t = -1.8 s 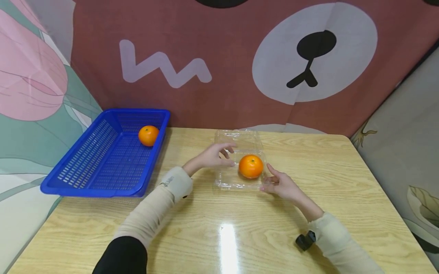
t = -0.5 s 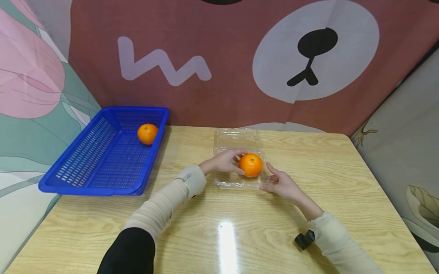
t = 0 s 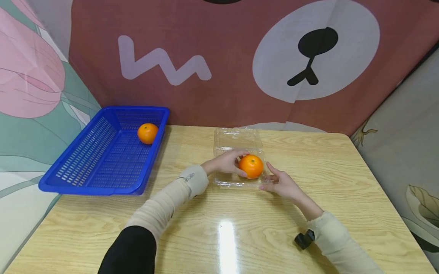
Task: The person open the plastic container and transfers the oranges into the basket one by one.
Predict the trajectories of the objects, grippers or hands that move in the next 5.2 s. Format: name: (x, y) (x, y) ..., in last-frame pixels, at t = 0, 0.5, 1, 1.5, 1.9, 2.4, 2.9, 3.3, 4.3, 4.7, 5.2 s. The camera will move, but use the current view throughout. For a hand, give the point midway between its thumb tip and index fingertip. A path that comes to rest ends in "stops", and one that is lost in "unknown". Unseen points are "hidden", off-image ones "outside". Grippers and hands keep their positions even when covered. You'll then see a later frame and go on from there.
orange: (251, 166) (251, 168) (251, 168) (250, 165) (249, 160) (247, 156) (246, 154) (243, 150) (237, 143) (232, 140) (225, 134)
left hand: (251, 165) (255, 166) (255, 167) (255, 164) (254, 159) (252, 155) (250, 151) (247, 147) (241, 141) (236, 138) (229, 132)

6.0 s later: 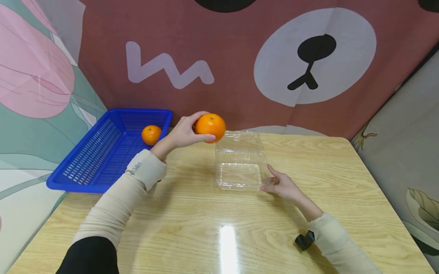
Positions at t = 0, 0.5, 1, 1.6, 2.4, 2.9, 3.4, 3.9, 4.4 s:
orange: (211, 128) (199, 120) (187, 114) (167, 109) (148, 110) (144, 111) (141, 114) (137, 117) (133, 122)
left hand: (215, 127) (202, 118) (191, 112) (171, 106) (151, 106) (145, 108) (142, 110) (137, 113) (132, 118)

